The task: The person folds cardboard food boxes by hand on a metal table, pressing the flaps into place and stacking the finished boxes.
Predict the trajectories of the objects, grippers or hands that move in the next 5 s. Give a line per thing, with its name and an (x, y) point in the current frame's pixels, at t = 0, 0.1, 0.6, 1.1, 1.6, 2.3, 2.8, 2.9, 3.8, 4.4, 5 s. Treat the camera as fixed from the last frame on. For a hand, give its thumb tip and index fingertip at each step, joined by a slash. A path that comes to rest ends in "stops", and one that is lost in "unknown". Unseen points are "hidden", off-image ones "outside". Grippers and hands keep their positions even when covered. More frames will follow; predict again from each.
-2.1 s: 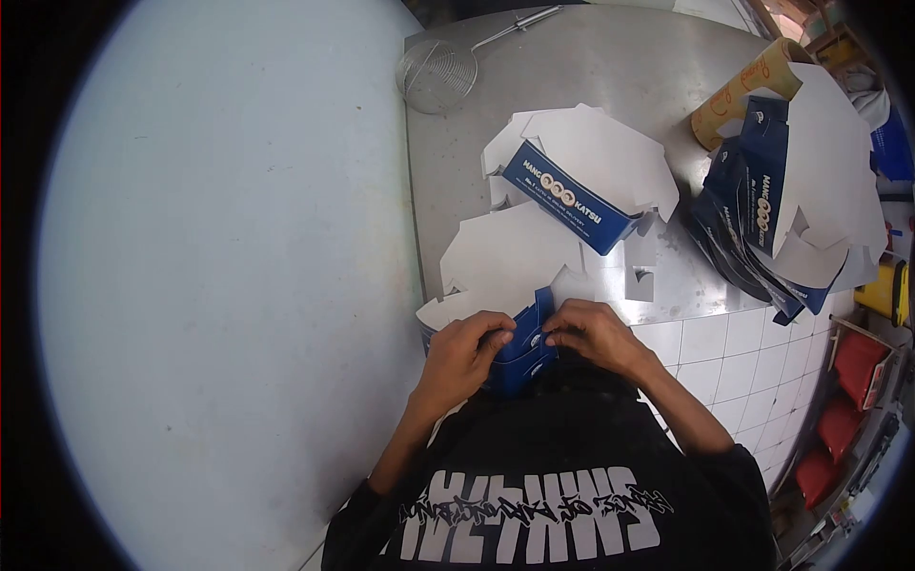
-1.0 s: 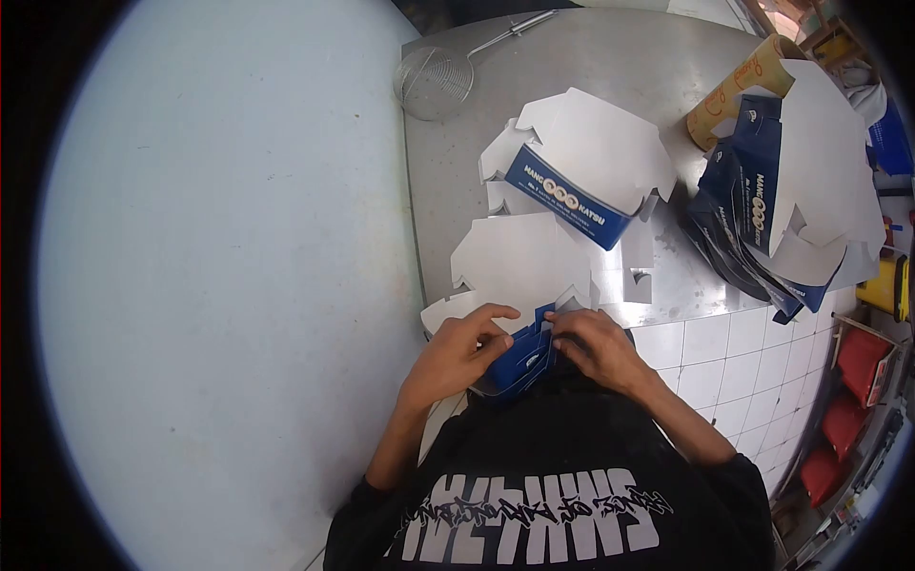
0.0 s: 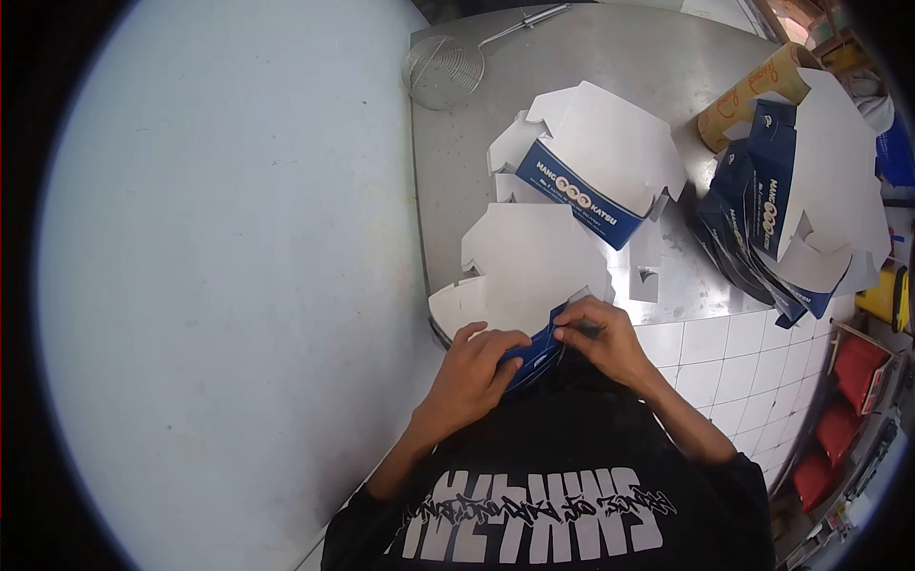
blue and white cardboard food box: (593, 164) (593, 164) (593, 164) (593, 164) (593, 164) (593, 164) (593, 164) (593, 164) (622, 69) (625, 92) (625, 92)
blue and white cardboard food box: (518, 285) (517, 285) (509, 285) (508, 276) (503, 266) (468, 260) outside outside (629, 33) (636, 69) (636, 69)
blue and white cardboard food box: hidden hidden (489, 362) (451, 322) (453, 292) (468, 273) (491, 252) (489, 250) (504, 236) (524, 251) (525, 246)
blue and white cardboard food box: hidden hidden hidden hidden hidden (411, 307) (431, 320) (435, 323) (477, 350) (485, 343) (488, 333)
left hand: (521, 366)/(522, 345) (522, 360)/(522, 339) (513, 377)/(439, 323) (489, 353)/(437, 321) (514, 347)/(450, 306) (475, 339)/(417, 307) (443, 324)/(410, 307) (443, 323)/(410, 307) (426, 329)/(412, 309) (455, 315)/(435, 300) (448, 313)/(430, 300)
right hand: (559, 333)/(558, 322) (562, 333)/(562, 321) (552, 335)/(552, 314) (538, 343)/(547, 316) (504, 321)/(506, 301) (543, 290)/(541, 294) (673, 43)/(669, 27) (648, 71)/(650, 47) (635, 110)/(640, 77) (551, 312)/(532, 302) (540, 297)/(527, 287)

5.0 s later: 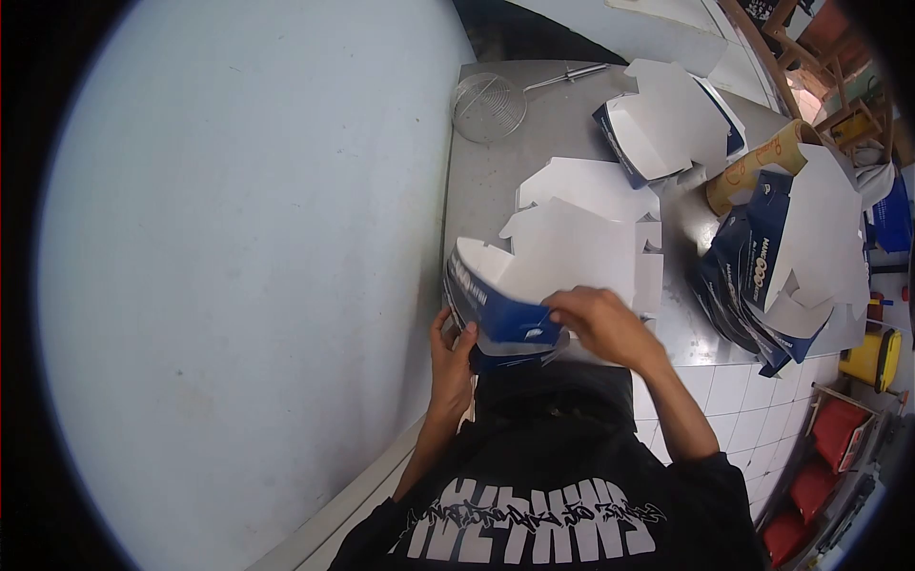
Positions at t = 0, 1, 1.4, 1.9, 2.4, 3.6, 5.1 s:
blue and white cardboard food box: (538, 278) (672, 112) stops
blue and white cardboard food box: (500, 347) (531, 274) (525, 274) (537, 263) (497, 259) (456, 296) (553, 359)
blue and white cardboard food box: (808, 246) (808, 246) (808, 246) (808, 246) (808, 246) (553, 213) (632, 382)
left hand: (469, 322)/(449, 311) (466, 316)/(451, 307) (470, 320)/(454, 312) (456, 332)/(516, 301) (450, 332)/(478, 300) (485, 373)/(507, 306) (521, 462)/(545, 369)
right hand: (560, 314)/(549, 304) (558, 330)/(563, 301) (566, 349)/(554, 331) (555, 338)/(553, 330) (775, 295)/(804, 260) (548, 355)/(553, 327) (656, 329)/(653, 319)

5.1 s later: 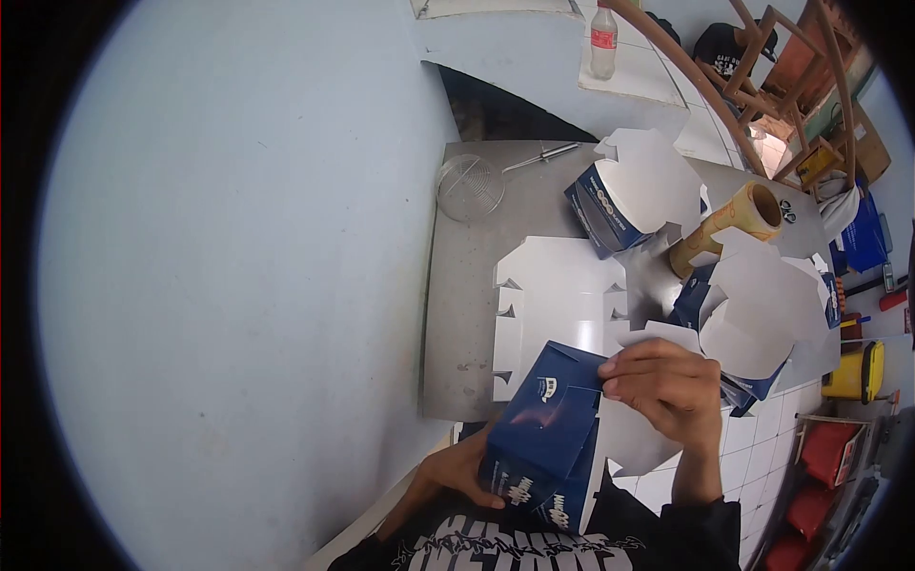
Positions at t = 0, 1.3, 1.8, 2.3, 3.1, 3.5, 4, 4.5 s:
blue and white cardboard food box: (532, 421) (513, 412) (480, 382) (471, 374) (471, 369) (469, 365) (471, 366) (475, 371)
blue and white cardboard food box: (600, 435) (603, 422) (566, 366) (548, 356) (555, 349) (553, 346) (556, 346) (561, 359)
left hand: (509, 508)/(524, 430) (499, 481)/(532, 435) (475, 435)/(506, 412) (474, 416)/(507, 393) (468, 402)/(511, 384) (473, 407)/(508, 382) (475, 409)/(510, 384) (479, 421)/(507, 392)
right hand: (615, 393)/(611, 385) (600, 390)/(595, 370) (546, 321)/(548, 280) (526, 434)/(535, 424) (563, 409)/(555, 400) (563, 409)/(552, 398) (561, 407)/(556, 399) (556, 439)/(547, 423)

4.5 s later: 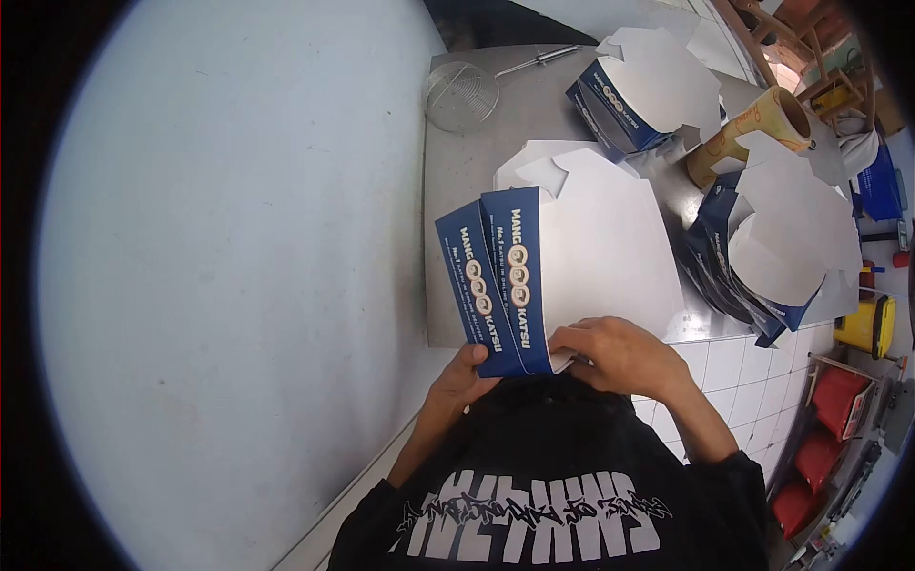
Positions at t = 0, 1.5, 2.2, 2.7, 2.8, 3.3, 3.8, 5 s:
blue and white cardboard food box: (475, 290) hidden (483, 314) (506, 310) (512, 313) (513, 316) (435, 300) (470, 318)
blue and white cardboard food box: (575, 268) (635, 329) (584, 295) (578, 285) (579, 289) (580, 292) (542, 270) (532, 243)
right hand: (573, 367)/(562, 348) (619, 322)/(647, 266) (600, 237)/(588, 194) (565, 266)/(567, 216) (568, 269)/(569, 218) (567, 272)/(567, 219) (811, 251)/(824, 223) (540, 348)/(549, 312)

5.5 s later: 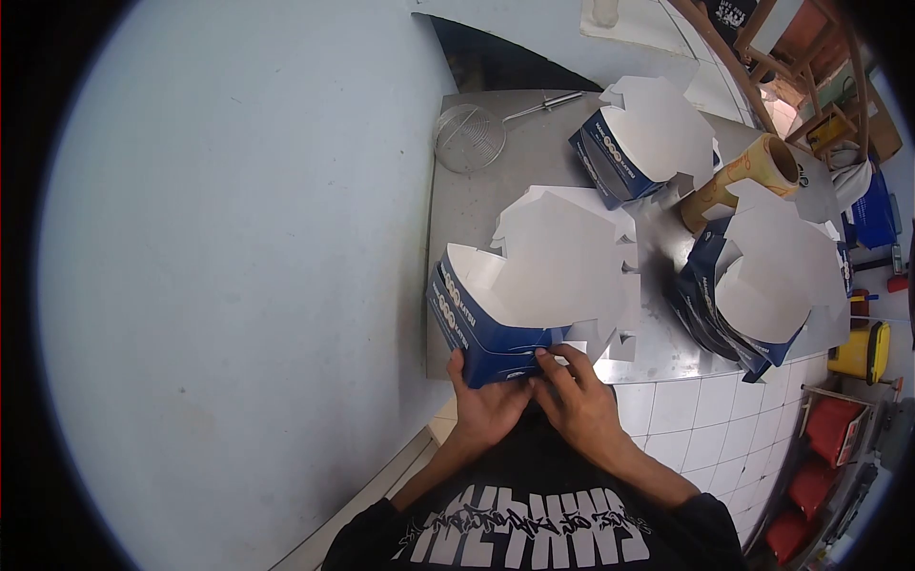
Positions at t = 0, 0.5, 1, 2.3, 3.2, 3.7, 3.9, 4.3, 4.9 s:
blue and white cardboard food box: (469, 350) (454, 351) (453, 336) (465, 329) (444, 303) (455, 304) (463, 307) (495, 258) (513, 246)
blue and white cardboard food box: (529, 290) (538, 279) (538, 277) (525, 265) (556, 248) (588, 254) (599, 253) (803, 245) (787, 289)
blue and white cardboard food box: (769, 271) (769, 271) (769, 271) (772, 214) (732, 246) (702, 267) stops
left hand: (451, 350)/(505, 328) (443, 356)/(494, 323) (438, 358)/(491, 323) (442, 336)/(507, 307) (455, 355)/(495, 306) (469, 362)/(502, 314) (476, 365)/(503, 310) (445, 341)/(476, 293) (424, 321)/(478, 279)
right hand: (536, 384)/(541, 353) (590, 425)/(584, 381) (760, 370)/(799, 318) (741, 330)/(770, 310) (628, 358)/(646, 311) (570, 397)/(561, 368) (586, 386)/(582, 364) (748, 395)/(757, 378) (765, 364)/(773, 346)

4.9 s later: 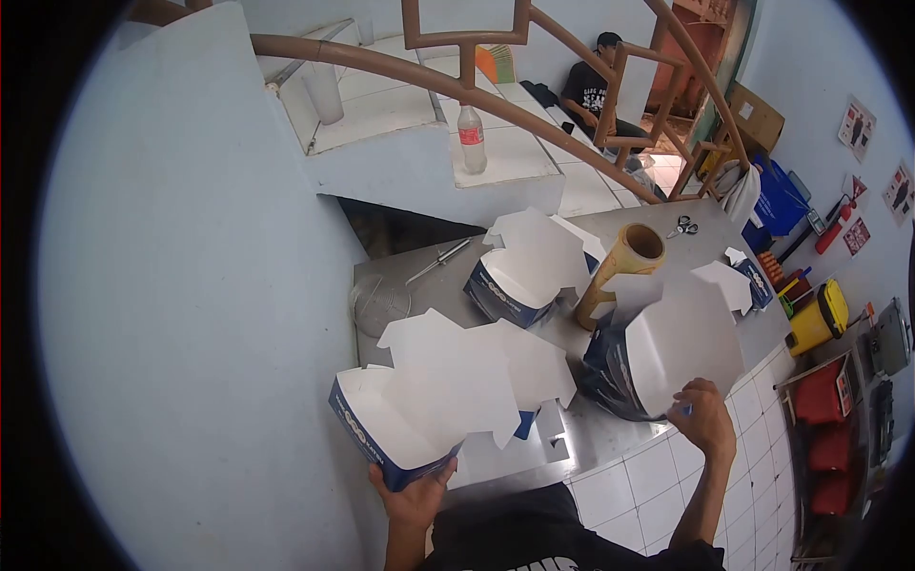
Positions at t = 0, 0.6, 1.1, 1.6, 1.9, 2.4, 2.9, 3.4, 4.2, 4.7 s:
blue and white cardboard food box: (422, 400) (451, 390) (453, 393) (440, 394) (479, 395) (472, 395) (567, 344) (525, 361) (529, 380) (479, 448)
blue and white cardboard food box: (532, 374) (532, 374) hidden hidden hidden hidden (468, 392) (491, 415) (485, 456) (457, 512)
left hand: (367, 466)/(403, 428) (387, 442)/(437, 410) (393, 445)/(446, 413) (408, 449)/(451, 421) (415, 429)/(471, 406) (433, 438)/(483, 418) (495, 415)/(465, 402) (446, 380)/(445, 376) (444, 401)/(448, 398) (421, 449)/(440, 454)
right hand: (675, 414)/(678, 397) (494, 447)/(497, 408) (486, 438)/(494, 423) (480, 460)/(475, 426) (523, 429)/(515, 401) (502, 455)/(507, 413) (602, 406)/(597, 401) (556, 407)/(555, 400) (571, 424)/(571, 418) (521, 479)/(519, 476)

